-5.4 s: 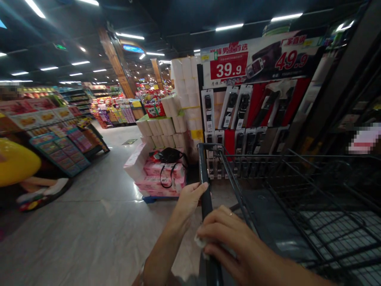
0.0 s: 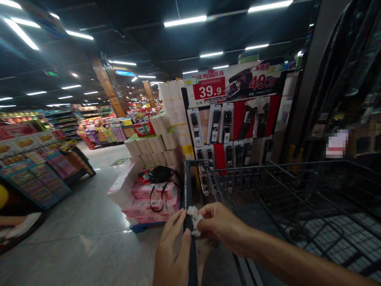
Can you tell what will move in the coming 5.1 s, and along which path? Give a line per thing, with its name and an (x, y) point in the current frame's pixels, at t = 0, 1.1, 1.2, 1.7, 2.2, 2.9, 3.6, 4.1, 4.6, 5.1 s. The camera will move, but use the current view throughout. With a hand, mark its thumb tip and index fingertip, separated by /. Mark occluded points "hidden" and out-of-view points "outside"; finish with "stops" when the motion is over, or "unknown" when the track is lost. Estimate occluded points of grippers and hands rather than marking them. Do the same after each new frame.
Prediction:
crumpled white tissue: (194, 219) (194, 157) (195, 155) (193, 159) (219, 169) (207, 159) (232, 167) (218, 168) (234, 168) (218, 166)
left hand: (187, 229)/(188, 212) (190, 230)/(188, 208) (191, 219)/(189, 199) (193, 177)/(185, 171) (192, 179)/(189, 174) stops
right hand: (195, 229)/(196, 222) (197, 160)/(191, 158) (200, 157)/(192, 156) (199, 162)/(193, 165) (225, 168)/(219, 170) (213, 161)/(206, 160) (237, 169)/(234, 169) (223, 170)/(218, 167) (237, 170)/(234, 167) (221, 166)/(218, 166)

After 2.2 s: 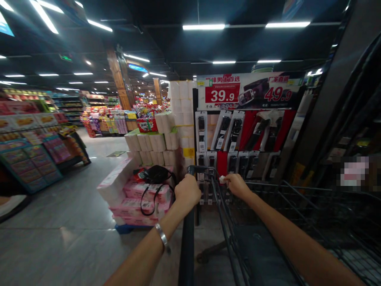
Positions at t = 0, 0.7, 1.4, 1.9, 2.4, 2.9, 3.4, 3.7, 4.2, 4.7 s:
crumpled white tissue: (222, 180) (211, 167) (237, 180) (222, 179) (239, 181) (222, 177) (221, 180) (242, 180) (225, 178) (239, 179)
right hand: (229, 179)/(223, 180) (218, 171)/(210, 167) (243, 184)/(239, 182) (227, 182)/(222, 177) (242, 184)/(239, 180) (226, 177)/(223, 176) (223, 182)/(220, 183) (246, 181)/(242, 182) (227, 183)/(223, 184) (243, 181)/(238, 183)

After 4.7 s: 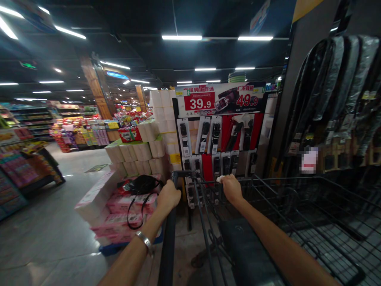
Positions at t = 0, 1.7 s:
crumpled white tissue: (219, 180) (204, 186)
right hand: (223, 181)/(219, 184) (205, 188)/(202, 190)

